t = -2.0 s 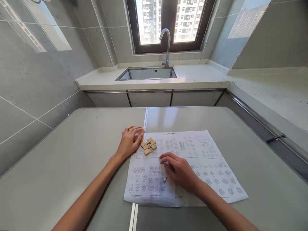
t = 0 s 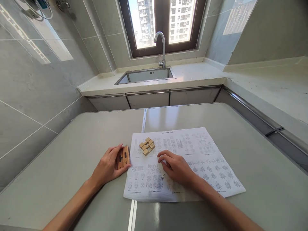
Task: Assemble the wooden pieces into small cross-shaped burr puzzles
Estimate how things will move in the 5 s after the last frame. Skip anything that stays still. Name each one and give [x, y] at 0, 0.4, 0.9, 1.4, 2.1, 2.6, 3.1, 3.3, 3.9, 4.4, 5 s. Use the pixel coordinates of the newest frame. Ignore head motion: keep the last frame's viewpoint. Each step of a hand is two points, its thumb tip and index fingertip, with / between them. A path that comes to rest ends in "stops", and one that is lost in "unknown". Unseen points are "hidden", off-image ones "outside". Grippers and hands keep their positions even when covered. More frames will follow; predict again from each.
brown wooden slat with wide side notch: hidden hidden [171, 146] [171, 145] [168, 144] [161, 139] [159, 138] [159, 137] [166, 146] stops
brown wooden slat with oval slot: [126, 157] [156, 164] [185, 142] [182, 141] [179, 141] [181, 142] [168, 153] [169, 152] [177, 139] [175, 142] [177, 143]
brown wooden slat with narrow side notch: [120, 160] [148, 172] [177, 143] [176, 142] [173, 140] [173, 144] [168, 154] [166, 157] stops
pale wooden block with single notch: [144, 142] [144, 142] [144, 142] [143, 139] [135, 137] stops
pale wooden block with stepped notch: [147, 145] [147, 145] [147, 145] [146, 141] [138, 139] stops
pale wooden block with thin neck: [149, 150] [149, 150] [149, 150] [145, 149] [140, 145] stops
left hand: [129, 164]/[125, 143] [161, 186]/[156, 149] [178, 155]/[173, 136] [165, 147]/[162, 137] [170, 153]/[164, 163] [159, 142]/[158, 154] [156, 141]/[156, 154] [156, 140]/[155, 153] [161, 147]/[159, 158] stops
right hand: [165, 162]/[159, 165] [162, 163]/[150, 156] [175, 141]/[169, 140] [174, 143]/[168, 141] [172, 142]/[165, 139] [174, 141]/[180, 155] [167, 153]/[172, 159] [167, 152]/[171, 156] [176, 139]/[173, 150] [173, 144]/[169, 146] [173, 148]/[173, 136]

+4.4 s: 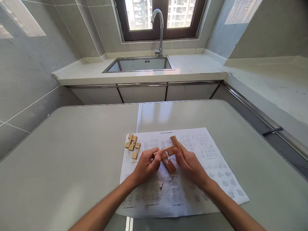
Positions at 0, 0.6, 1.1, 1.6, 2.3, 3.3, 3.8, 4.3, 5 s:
right hand: [174, 148]/[169, 149] [174, 152]/[173, 137] [174, 151]/[172, 139] [174, 151]/[171, 139] unknown

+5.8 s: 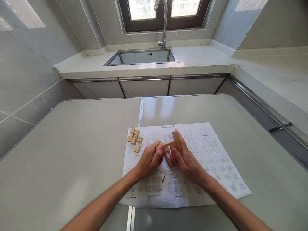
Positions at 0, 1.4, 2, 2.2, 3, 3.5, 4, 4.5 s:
brown wooden slat with wide side notch: [168, 145] [168, 147] [167, 146] [168, 145] [161, 136] [160, 136] [158, 134] [164, 138]
brown wooden slat with oval slot: [177, 142] [173, 144] [173, 144] [171, 143] [163, 134] [163, 134] [160, 131] [166, 135]
brown wooden slat with narrow side notch: [170, 160] [170, 160] [170, 160] [170, 160] [167, 156] [163, 156] [170, 150] [182, 143]
left hand: [163, 144]/[161, 156] [168, 149]/[165, 160] [167, 148]/[165, 159] [163, 144]/[160, 156] [156, 136]/[155, 148] [156, 136]/[155, 148] [153, 134]/[154, 145] [160, 138]/[161, 150]
right hand: [174, 148]/[175, 130] [174, 151]/[168, 136] [174, 151]/[169, 136] [171, 152]/[173, 135] [168, 160]/[165, 150] [166, 159]/[164, 157] [173, 149]/[167, 149] [182, 142]/[175, 139]

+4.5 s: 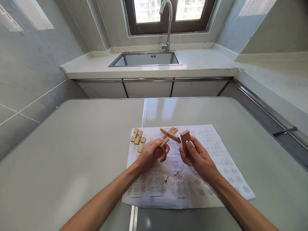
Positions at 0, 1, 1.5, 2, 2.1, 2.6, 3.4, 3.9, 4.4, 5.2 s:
brown wooden slat with wide side notch: [167, 138] [169, 147] [166, 143] [166, 143] [166, 143] [166, 143] [170, 143] stops
brown wooden slat with narrow side notch: [186, 142] [181, 143] [177, 139] stops
left hand: [164, 138]/[165, 150] [169, 144]/[170, 158] [165, 141]/[164, 152] [165, 141]/[164, 151] [165, 141]/[164, 151] [165, 141]/[164, 152] [167, 143]/[163, 156] [167, 144]/[163, 158] [168, 144]/[163, 158] [170, 144]/[165, 158]
right hand: [186, 142]/[178, 140] [184, 145]/[175, 140] [182, 145]/[175, 139] [181, 144]/[176, 147] [180, 144]/[176, 147] [181, 145]/[176, 149] [180, 145]/[174, 146] [178, 147]/[173, 148] [178, 145]/[172, 147] [180, 144]/[174, 144]

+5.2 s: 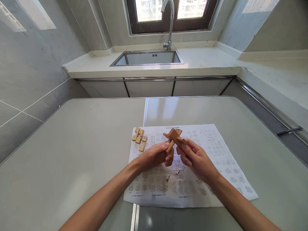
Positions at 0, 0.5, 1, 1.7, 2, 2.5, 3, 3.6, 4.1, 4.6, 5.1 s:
brown wooden slat with wide side notch: [172, 143] [174, 145] [175, 143] [191, 131] [203, 129] [210, 130] stops
brown wooden slat with oval slot: [167, 136] [177, 139] [177, 144] [190, 131] [202, 130] [209, 130] stops
brown wooden slat with narrow side notch: [177, 138] [175, 138] [172, 140] [189, 130] [201, 127] [209, 127] stops
pale wooden block with stepped notch: [140, 137] [140, 137] [140, 137] [140, 137] [140, 137] [140, 137] hidden hidden [157, 143] [162, 146] [163, 152]
pale wooden block with thin neck: [143, 144] [143, 144] [143, 144] [143, 144] [143, 144] [143, 144] [148, 145] [154, 147] [160, 153] [169, 159] [169, 160]
left hand: [171, 143]/[167, 157] [171, 145]/[172, 158] [171, 145]/[169, 160] [169, 140]/[167, 153] [171, 144]/[166, 153] [172, 151]/[168, 157] [151, 134]/[151, 129] [159, 144]/[161, 137] [156, 139]/[159, 135] [165, 148]/[167, 144] [161, 141]/[163, 143]
right hand: [182, 143]/[176, 143] [180, 144]/[175, 143] [178, 147]/[172, 146] [190, 136]/[192, 143] [200, 131]/[204, 136] [207, 129]/[206, 132] [192, 136]/[193, 140] [182, 142]/[183, 145] [171, 159]/[170, 153] [169, 161]/[166, 154] [169, 160]/[172, 160]

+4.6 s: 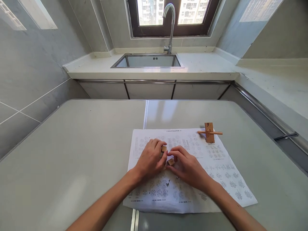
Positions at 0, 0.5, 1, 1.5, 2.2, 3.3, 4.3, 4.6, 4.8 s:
pale wooden block with single notch: hidden hidden [155, 152] [164, 150] [160, 142] [154, 146] [153, 142] stops
pale wooden block with stepped notch: [164, 150] [165, 156] [165, 156] [165, 156] [165, 156] [165, 156] [165, 155] [166, 157] [168, 158]
pale wooden block with thin neck: [170, 162] [170, 164] [181, 148] [183, 146] [180, 153] [182, 144] [181, 146] [177, 155] [171, 158]
left hand: [166, 151]/[168, 147] [162, 144]/[164, 146] [159, 164]/[160, 145] [169, 162]/[166, 140] [153, 132]/[168, 151] [156, 154]/[155, 139] [167, 164]/[171, 148] [171, 169]/[171, 149] [173, 169]/[172, 150]
right hand: [170, 165]/[167, 158] [171, 164]/[173, 163] [182, 147]/[181, 150] [185, 144]/[183, 148] [182, 149]/[179, 151] [187, 145]/[182, 140] [187, 145]/[181, 143] [182, 152]/[177, 152] [175, 160]/[176, 159]

